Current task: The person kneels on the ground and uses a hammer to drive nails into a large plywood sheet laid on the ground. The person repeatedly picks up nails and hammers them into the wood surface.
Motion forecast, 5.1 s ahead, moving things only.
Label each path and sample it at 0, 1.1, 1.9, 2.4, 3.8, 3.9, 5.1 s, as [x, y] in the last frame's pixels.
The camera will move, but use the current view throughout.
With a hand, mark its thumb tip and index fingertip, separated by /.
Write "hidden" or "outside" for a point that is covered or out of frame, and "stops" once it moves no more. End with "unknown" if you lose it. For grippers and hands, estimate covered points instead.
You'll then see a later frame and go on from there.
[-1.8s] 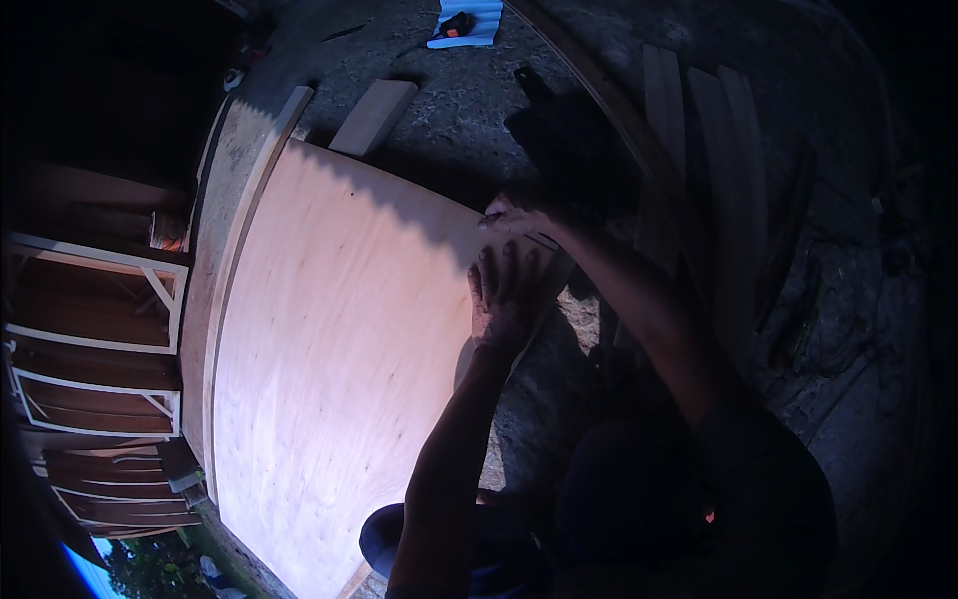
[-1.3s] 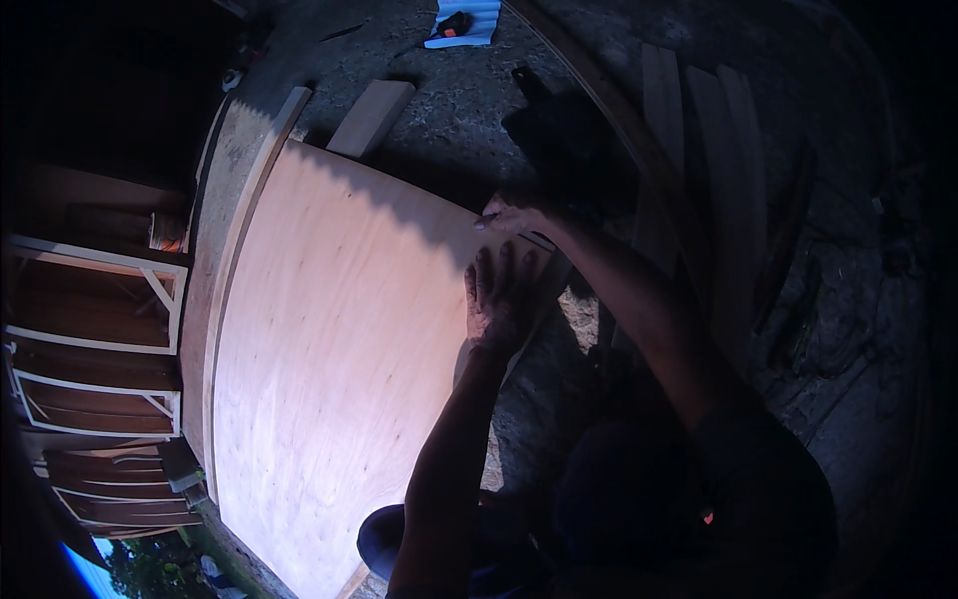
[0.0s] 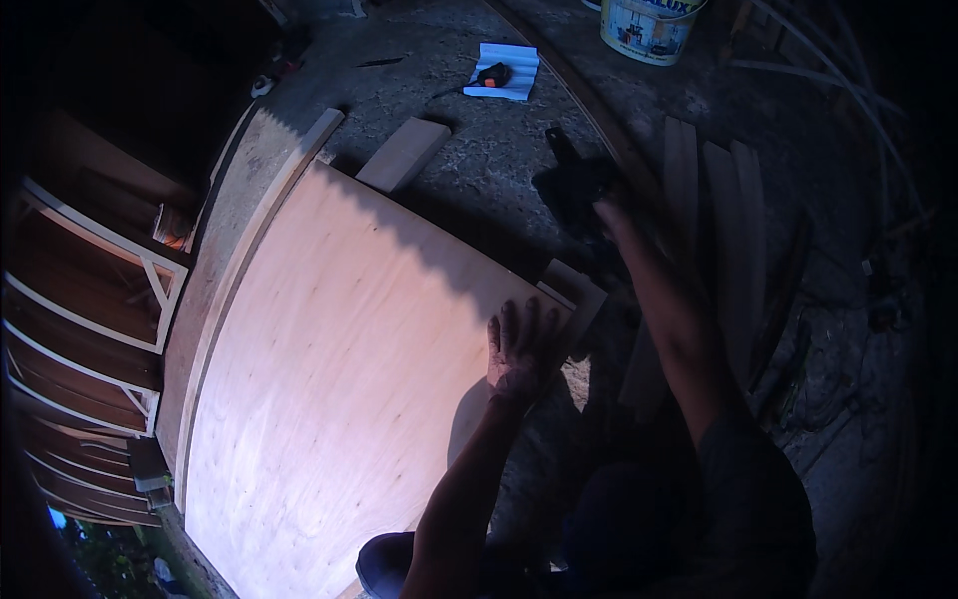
right hand: [582, 183]/[582, 174] [620, 193]/[630, 181] [578, 181]/[579, 172] [567, 180]/[570, 173] [573, 198]/[574, 192] [573, 198]/[574, 193] [588, 206]/[585, 203]

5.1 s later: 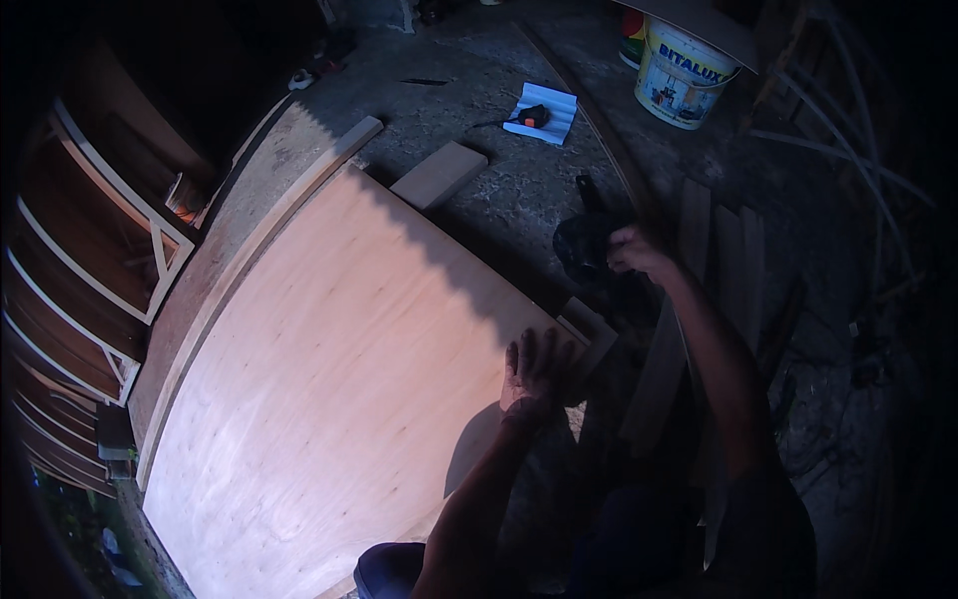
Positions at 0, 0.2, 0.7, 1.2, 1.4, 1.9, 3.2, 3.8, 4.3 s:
hammer with green handle: hidden hidden hidden [787, 429] [787, 429] [787, 429] [779, 457] [648, 403] [629, 373]
handful of small nails: [614, 252] [628, 268] [425, 375] stops
right hand: [607, 254]/[604, 250] [618, 268]/[614, 266] [486, 333]/[483, 326] [606, 413]/[597, 398] [602, 418]/[600, 409] [621, 426]/[621, 417] [769, 467]/[759, 466] [653, 400]/[638, 390] [621, 383]/[625, 367]

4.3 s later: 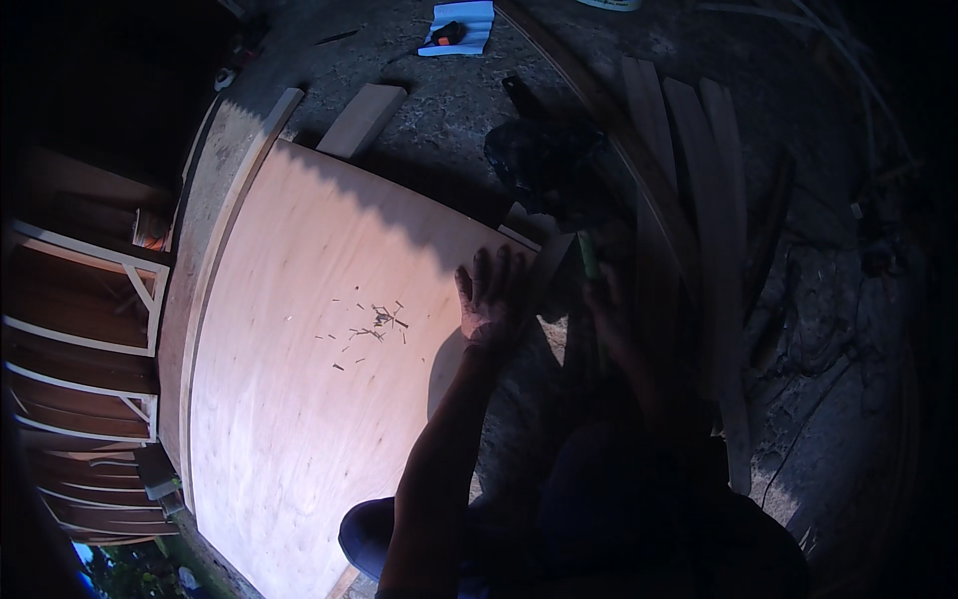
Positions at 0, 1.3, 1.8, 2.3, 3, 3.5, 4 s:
hammer with green handle: [591, 273] [569, 259] [536, 224] [535, 220] [538, 225] [580, 265] [558, 266]
left hand: [523, 300]/[519, 256] [532, 298]/[523, 257] [531, 289]/[523, 255] [398, 296]/[399, 298] [520, 259]/[507, 247] [541, 262]/[523, 248] [536, 261]/[520, 242]
right hand: [586, 285]/[590, 266] [568, 275]/[569, 249] [522, 242]/[531, 221] [525, 239]/[537, 221] [524, 241]/[525, 223] [574, 295]/[583, 270] [576, 301]/[564, 265]

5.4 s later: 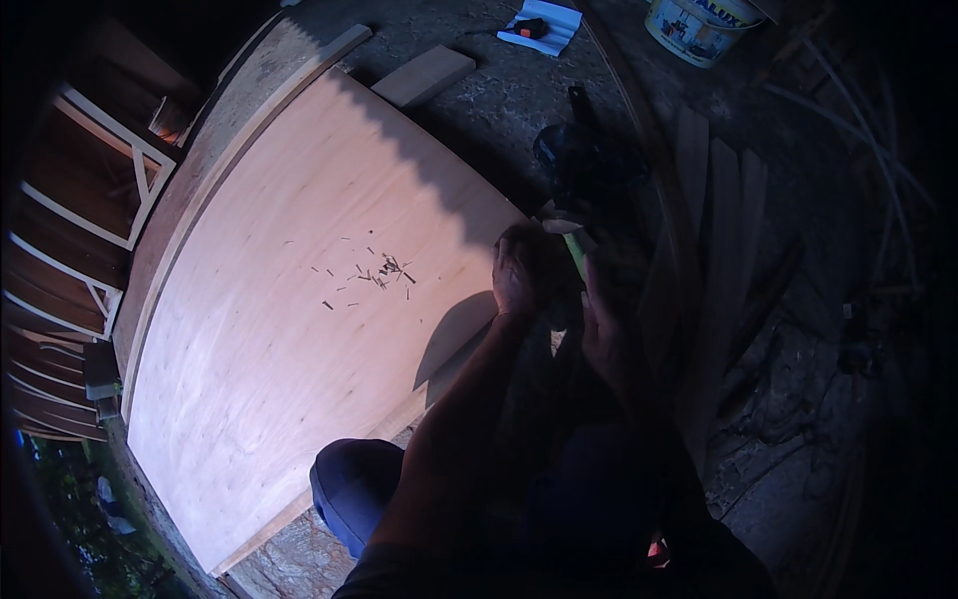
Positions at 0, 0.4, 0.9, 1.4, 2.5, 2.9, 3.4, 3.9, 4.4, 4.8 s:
hammer with green handle: [579, 261] [586, 271] [580, 262] [576, 266] [575, 269] [572, 273] [584, 261] [499, 330] [403, 404] [368, 501]
left hand: [550, 255]/[535, 231] [549, 255]/[538, 234] [476, 248]/[470, 232] [404, 252]/[402, 240] [425, 233]/[418, 228] [525, 230]/[514, 221] [546, 230]/[526, 216] [319, 312]/[323, 295] [272, 492]/[287, 509] [273, 493]/[279, 515]
right hand: [587, 305]/[587, 264] [583, 307]/[583, 270] [590, 304]/[583, 263] [582, 303]/[579, 264] [578, 307]/[581, 265] [578, 303]/[585, 263] [592, 293]/[590, 256] [611, 276]/[608, 243] [444, 389]/[401, 387] [402, 492]/[371, 489]

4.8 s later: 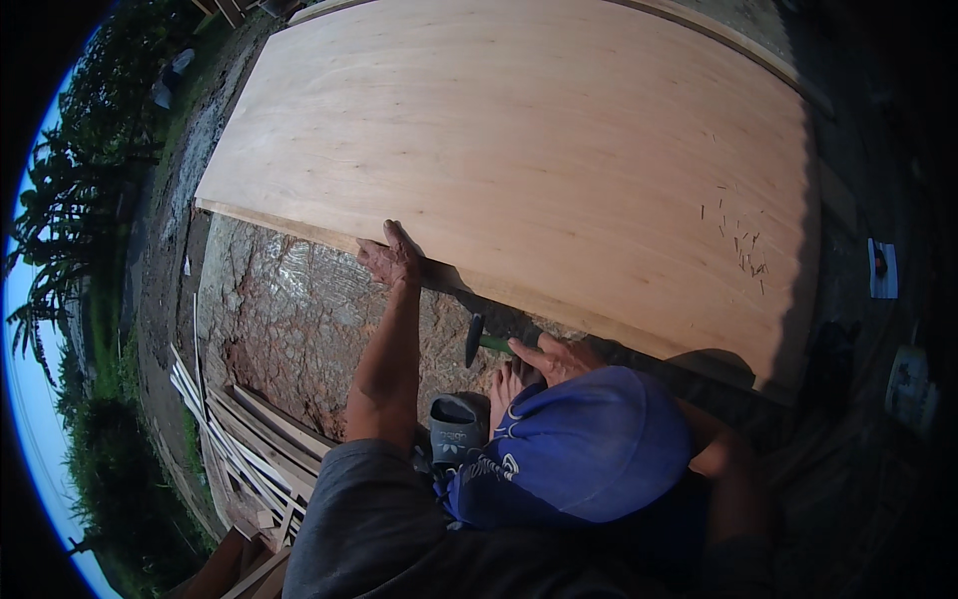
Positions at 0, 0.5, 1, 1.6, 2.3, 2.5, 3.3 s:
hammer with green handle: [501, 344] [515, 314] [704, 332] [682, 380] [692, 364] [696, 357] [517, 330]
left hand: [389, 221]/[356, 239] [386, 219]/[352, 236] [537, 247]/[520, 197] [602, 321]/[633, 280] [582, 256]/[569, 211] [445, 216]/[407, 196] [450, 223]/[424, 198]
right hand: [544, 376]/[519, 341] [559, 348]/[529, 319] [703, 356]/[707, 349] [680, 399]/[687, 380] [681, 389]/[687, 375] [693, 383]/[693, 369] [561, 344]/[530, 320]

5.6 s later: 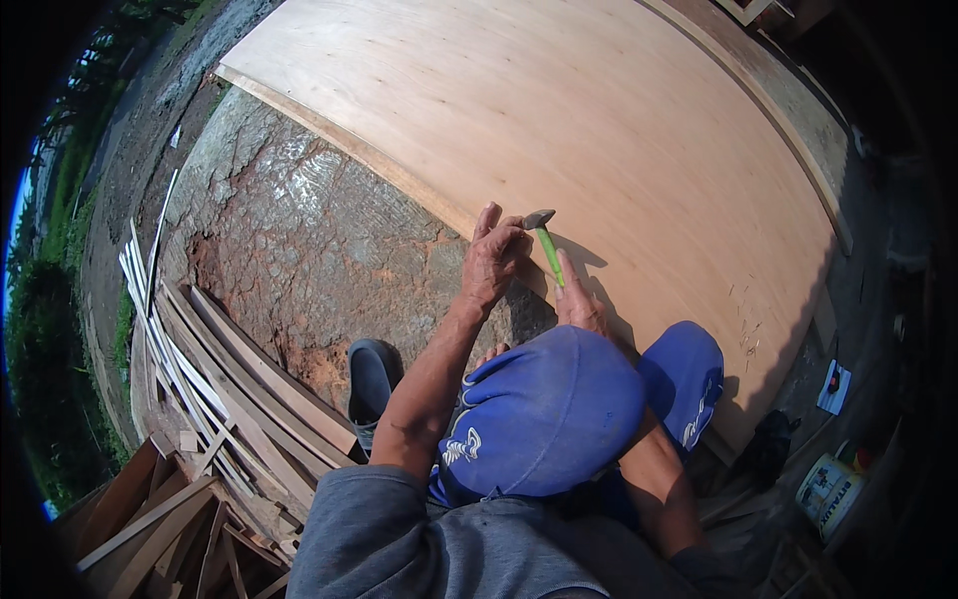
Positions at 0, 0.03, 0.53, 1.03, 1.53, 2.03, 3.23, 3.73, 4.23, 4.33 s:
hammer with green handle: [549, 252] [549, 248] [548, 255] [554, 272] [538, 293] [544, 261] [540, 258] [637, 239] [645, 251] [645, 251]
left hand: [529, 246]/[526, 238] [530, 244]/[527, 235] [524, 247]/[529, 232] [504, 238]/[511, 217] [503, 237]/[513, 216] [502, 239]/[512, 217] [498, 238]/[508, 214] [482, 217]/[478, 193] [464, 210]/[464, 182] [462, 213]/[462, 184]
right hand: [559, 285]/[566, 248] [559, 288]/[565, 249] [559, 298]/[558, 259] [577, 324]/[567, 277] [573, 336]/[555, 296] [562, 322]/[563, 265] [546, 314]/[556, 255] [622, 247]/[621, 233] [744, 300]/[743, 300] [741, 288]/[740, 292]

